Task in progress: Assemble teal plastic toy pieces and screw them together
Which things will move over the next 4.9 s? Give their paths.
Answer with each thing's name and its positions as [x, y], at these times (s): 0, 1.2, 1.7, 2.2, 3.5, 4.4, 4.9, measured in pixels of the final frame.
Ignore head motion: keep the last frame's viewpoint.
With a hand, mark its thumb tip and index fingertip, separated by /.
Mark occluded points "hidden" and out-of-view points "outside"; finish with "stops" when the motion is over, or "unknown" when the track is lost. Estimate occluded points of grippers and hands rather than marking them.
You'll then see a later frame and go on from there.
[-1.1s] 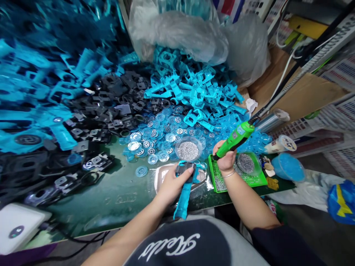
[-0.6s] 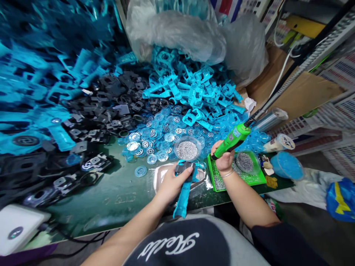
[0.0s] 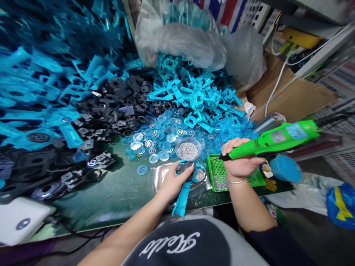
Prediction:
green electric screwdriver: [269, 141] [230, 119] [203, 111] stops
teal toy body with black mechanism: [186, 182] [184, 183] [171, 181] [178, 178] [174, 161] [152, 168] [164, 175]
left hand: [195, 166]/[191, 163] [193, 166]/[190, 164] [170, 174]/[172, 172] [184, 172]/[178, 160] [167, 167]/[176, 148] [136, 174]/[153, 157] [146, 162]/[162, 159]
right hand: [263, 161]/[237, 149] [224, 135]/[202, 135] [288, 166]/[286, 165] [282, 170]/[280, 168] [173, 170]/[172, 166] [164, 192]/[163, 168] unknown

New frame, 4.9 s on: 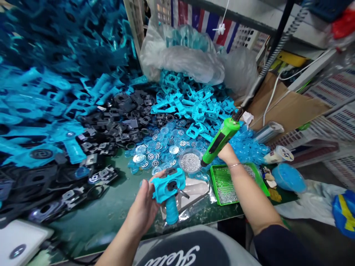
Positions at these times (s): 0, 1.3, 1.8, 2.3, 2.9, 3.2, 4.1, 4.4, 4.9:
teal toy body with black mechanism: [169, 190] [186, 172] [183, 182] [184, 177] [177, 182] [176, 178] [185, 184] [187, 189] [145, 220]
left hand: [152, 178]/[166, 173] [183, 177]/[186, 168] [182, 189]/[179, 184] [183, 178]/[177, 170] [183, 188]/[175, 172] [177, 188]/[171, 168] [191, 205]/[186, 175] [186, 201]/[186, 185] [147, 199]/[158, 204]

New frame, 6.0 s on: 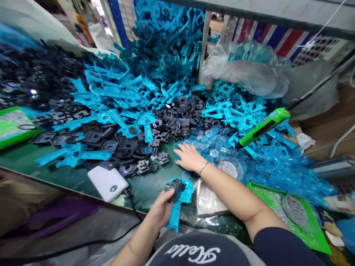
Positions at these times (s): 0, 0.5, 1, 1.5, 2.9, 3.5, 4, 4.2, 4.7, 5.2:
teal toy body with black mechanism: [179, 196] [182, 191] [185, 182] [192, 185] [212, 196] [236, 203] [236, 209] [234, 208] [246, 216] [224, 209]
translucent blue plastic insert: hidden hidden hidden hidden [254, 162] [263, 182] [252, 190] [268, 192] hidden hidden
left hand: [176, 189]/[180, 184] [177, 183]/[185, 176] [180, 174]/[182, 172] [187, 175]/[191, 171] [211, 189]/[212, 182] [236, 200]/[239, 187] [237, 206]/[239, 194] [236, 206]/[238, 195] [249, 219]/[248, 199] [223, 206]/[223, 190]
right hand: [178, 162]/[175, 153] [214, 148]/[212, 148] [267, 183]/[263, 186] [241, 181]/[245, 178] [254, 161]/[253, 164] [263, 186]/[259, 182] [263, 196]/[251, 191] [273, 200]/[261, 193] [257, 213]/[248, 199] [291, 203]/[290, 205]

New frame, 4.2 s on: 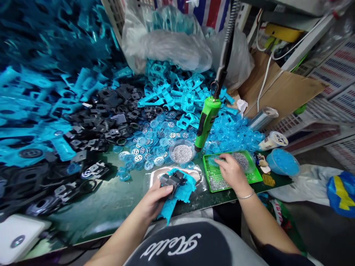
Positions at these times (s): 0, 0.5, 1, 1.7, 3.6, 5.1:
teal toy body with black mechanism: [176, 188] [187, 189] [167, 194] [169, 191] [156, 205] [160, 197]
translucent blue plastic insert: [215, 158] hidden hidden hidden [183, 171] [139, 205]
left hand: [173, 186]/[183, 173] [184, 193]/[191, 173] [162, 193]/[169, 175] [164, 191]/[175, 173] [135, 197]/[173, 190] [168, 216]/[156, 175]
right hand: [219, 163]/[210, 161] [200, 181]/[190, 173] [237, 158]/[237, 160] [242, 158]/[241, 159] [188, 169]/[179, 175] [173, 211]/[157, 192]

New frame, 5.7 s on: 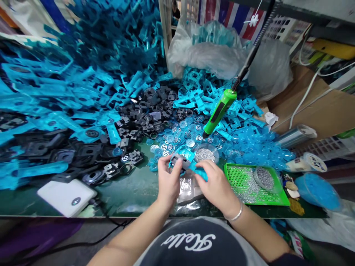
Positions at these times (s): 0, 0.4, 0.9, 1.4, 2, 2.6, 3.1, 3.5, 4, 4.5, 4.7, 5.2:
teal toy body with black mechanism: [184, 163] [188, 184] [192, 184] stops
teal toy cover with round emblem: hidden hidden hidden hidden hidden hidden hidden [97, 86] [159, 172] [155, 185] stops
small translucent blue round cap: hidden hidden hidden [244, 151] [238, 161] [240, 163] [242, 167] [230, 176] [218, 183] hidden hidden hidden
right hand: [196, 174]/[194, 169] [201, 187]/[195, 184] [240, 157]/[240, 158] [246, 152]/[242, 151] [238, 161]/[235, 159] [248, 152]/[248, 151] [241, 166]/[237, 164] [232, 179]/[226, 171] [219, 188]/[213, 178] [219, 187]/[212, 183] stops

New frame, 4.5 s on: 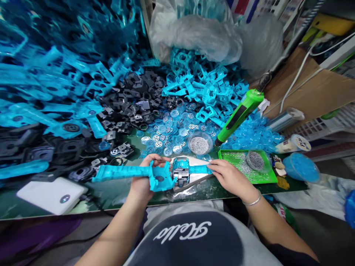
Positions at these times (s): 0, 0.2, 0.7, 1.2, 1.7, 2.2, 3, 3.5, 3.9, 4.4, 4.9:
teal toy body with black mechanism: [187, 171] [187, 171] [187, 171] [187, 176] [180, 176] [183, 175] [185, 174] [186, 174] [186, 174] [186, 174] [192, 172]
teal toy cover with round emblem: [149, 174] [148, 176] [150, 175] [179, 173] [189, 167] [184, 168] [185, 170] [187, 169] [187, 169] [187, 169] [194, 169]
left hand: [160, 157]/[157, 160] [163, 162]/[158, 161] [160, 160]/[157, 161] [172, 156]/[163, 169] [159, 153]/[162, 149] [167, 155]/[173, 156] [188, 154]/[189, 147] [193, 139]/[192, 137] [194, 140]/[193, 143] [192, 139]/[195, 141] [196, 162]/[197, 165]
right hand: [213, 172]/[206, 169] [212, 172]/[208, 168] [212, 171]/[206, 167] [208, 164]/[202, 151] [201, 171]/[195, 167] [197, 172]/[190, 168] [195, 155]/[193, 156] [196, 146]/[195, 146] [202, 141]/[198, 142] [206, 142]/[205, 146] [207, 168]/[204, 171]

